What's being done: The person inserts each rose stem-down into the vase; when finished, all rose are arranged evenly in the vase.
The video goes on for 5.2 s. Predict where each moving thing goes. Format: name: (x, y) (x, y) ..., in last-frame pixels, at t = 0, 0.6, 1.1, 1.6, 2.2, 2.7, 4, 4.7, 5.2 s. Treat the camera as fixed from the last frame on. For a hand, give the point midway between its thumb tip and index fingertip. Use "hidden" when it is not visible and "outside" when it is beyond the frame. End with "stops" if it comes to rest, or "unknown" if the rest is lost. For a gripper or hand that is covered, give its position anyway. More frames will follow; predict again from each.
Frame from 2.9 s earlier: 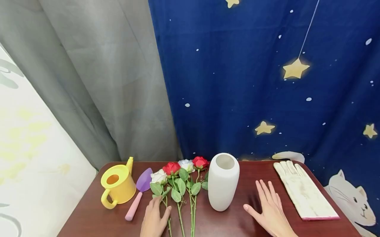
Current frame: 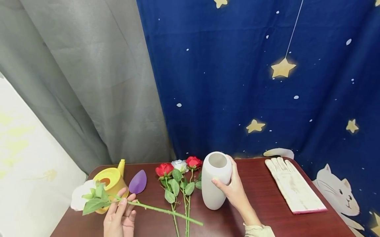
white rose: (113, 200) (111, 179) (124, 165) (134, 154) (158, 146) (122, 151) (158, 142) (182, 149) (210, 160)
left hand: (120, 195) (128, 174) (150, 158) (159, 151) (179, 148) (149, 147) (178, 148) (202, 155) (206, 165)

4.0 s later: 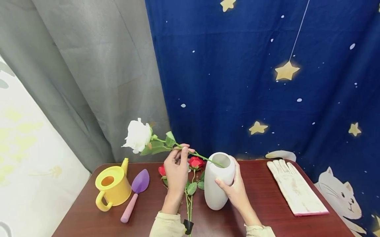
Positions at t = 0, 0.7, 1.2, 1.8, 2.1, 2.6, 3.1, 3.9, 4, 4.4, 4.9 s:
white rose: (163, 141) (182, 149) (212, 158) (212, 151) stops
red rose: (164, 176) (164, 176) (164, 176) (164, 176) (168, 183) (168, 185) (152, 184) (122, 191) (118, 187) (131, 151) (147, 135)
left hand: (182, 147) (206, 155) (209, 165) (170, 205) (177, 211) (174, 207) (164, 208) (164, 193) (160, 188) (163, 161) (175, 143)

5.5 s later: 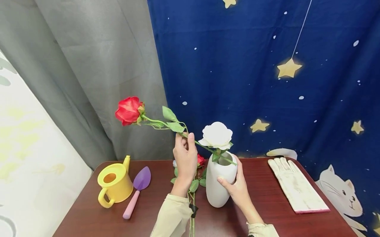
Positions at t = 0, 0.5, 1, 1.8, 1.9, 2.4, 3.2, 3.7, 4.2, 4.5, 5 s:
red rose: (160, 123) (168, 125) (154, 131) (176, 126) (182, 126) (194, 121) (199, 118) (203, 130) (205, 137) stops
left hand: (188, 135) (200, 139) (186, 140) (204, 143) (208, 145) (212, 149) (215, 151) (211, 152) (212, 157) (212, 159) (196, 167)

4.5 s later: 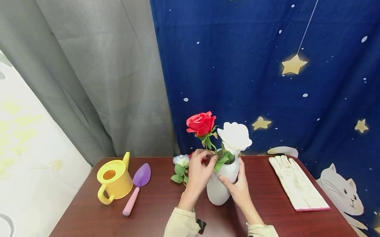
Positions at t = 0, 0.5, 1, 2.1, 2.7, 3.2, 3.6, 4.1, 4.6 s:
pale blue-white rose: (182, 172) (182, 172) (182, 172) (189, 174) (184, 173) (182, 170) (182, 171) (176, 158) (156, 153)
left hand: (214, 157) (197, 165) (174, 186) (190, 201) (186, 200) (183, 197) (180, 195) (169, 184) (156, 171)
right hand: (225, 166) (224, 167) (224, 167) (224, 168) (225, 168) (225, 174) stops

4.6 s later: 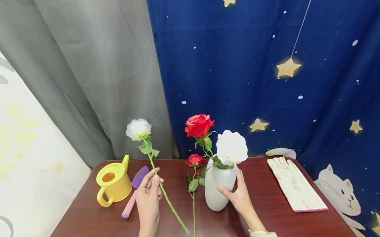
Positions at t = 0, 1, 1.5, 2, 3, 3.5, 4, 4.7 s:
pale blue-white rose: (148, 149) (120, 172) (128, 163) (132, 160) (171, 151) (181, 151) (188, 136) (196, 132)
left hand: (155, 173) (161, 161) (171, 155) (176, 155) (206, 160) (212, 162) (211, 165) (205, 151)

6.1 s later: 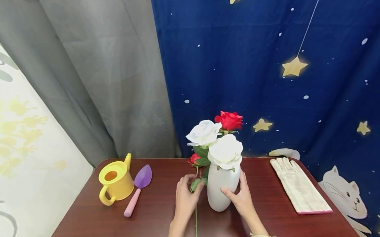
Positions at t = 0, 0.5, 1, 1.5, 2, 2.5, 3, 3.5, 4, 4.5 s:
red rose: (197, 175) (197, 175) (197, 175) (198, 176) (196, 175) (192, 175) (187, 172) (184, 176) (171, 184) (172, 183)
left hand: (197, 180) (189, 200) (196, 201) (195, 204) (193, 202) (187, 200) stops

